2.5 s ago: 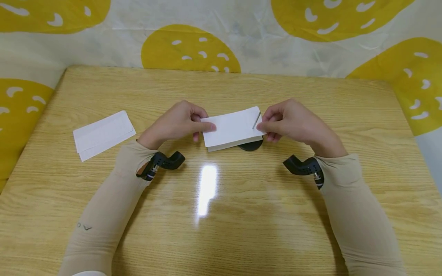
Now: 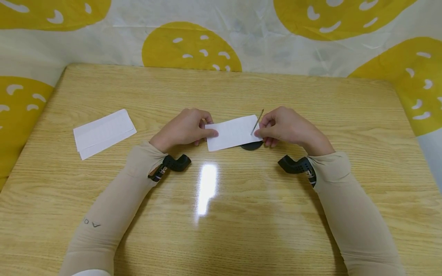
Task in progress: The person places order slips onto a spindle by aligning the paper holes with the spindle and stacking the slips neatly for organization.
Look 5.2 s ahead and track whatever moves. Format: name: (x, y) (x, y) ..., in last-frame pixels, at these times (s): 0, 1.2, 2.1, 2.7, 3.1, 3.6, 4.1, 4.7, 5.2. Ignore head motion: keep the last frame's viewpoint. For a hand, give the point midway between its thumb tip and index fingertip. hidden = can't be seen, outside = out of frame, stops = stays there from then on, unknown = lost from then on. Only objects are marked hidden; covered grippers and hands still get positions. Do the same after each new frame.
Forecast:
left hand: (218, 133) (186, 124) (155, 114) (153, 113) (146, 110) (135, 110) (126, 113) (109, 118) (108, 122)

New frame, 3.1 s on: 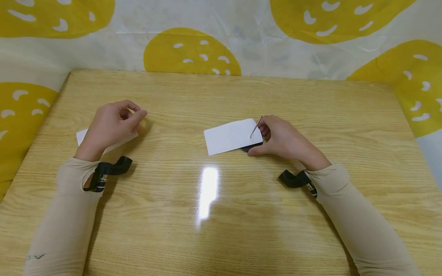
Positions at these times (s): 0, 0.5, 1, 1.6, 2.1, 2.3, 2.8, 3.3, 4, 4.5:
white paper order slip: (110, 140) (110, 140) (110, 140) (109, 133) (108, 135) (108, 134) (113, 145) (112, 145) (124, 127) (145, 116)
left hand: (147, 114) (136, 114) (128, 116) (111, 122) (110, 126) (111, 123) (116, 136) (118, 136) (128, 121) (146, 103)

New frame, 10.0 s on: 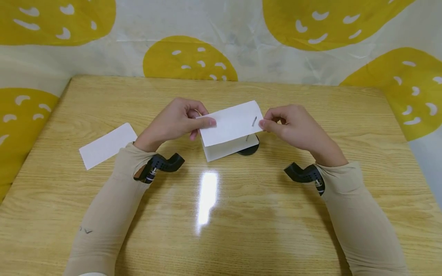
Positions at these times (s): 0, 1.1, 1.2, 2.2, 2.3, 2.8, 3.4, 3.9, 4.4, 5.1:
white paper order slip: (231, 123) (229, 136) (230, 137) (230, 140) stops
left hand: (216, 124) (216, 136) (216, 136) (217, 141) (217, 141) (216, 141) (187, 138) (150, 140) (122, 134) (115, 142)
right hand: (267, 127) (262, 138) (262, 139) (260, 143) (260, 143) (259, 136) (254, 143) stops

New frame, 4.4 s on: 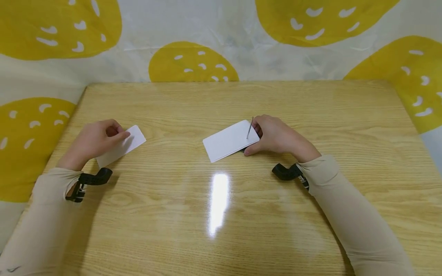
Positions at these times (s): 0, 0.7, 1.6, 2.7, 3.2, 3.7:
white paper order slip: (122, 146) (122, 144) (121, 144) (118, 129) (138, 121) (154, 121)
left hand: (129, 135) (124, 142) (124, 143) (119, 126) (136, 116) (154, 114)
right hand: (253, 143) (252, 143) (252, 143) (255, 142) (260, 131) (267, 113)

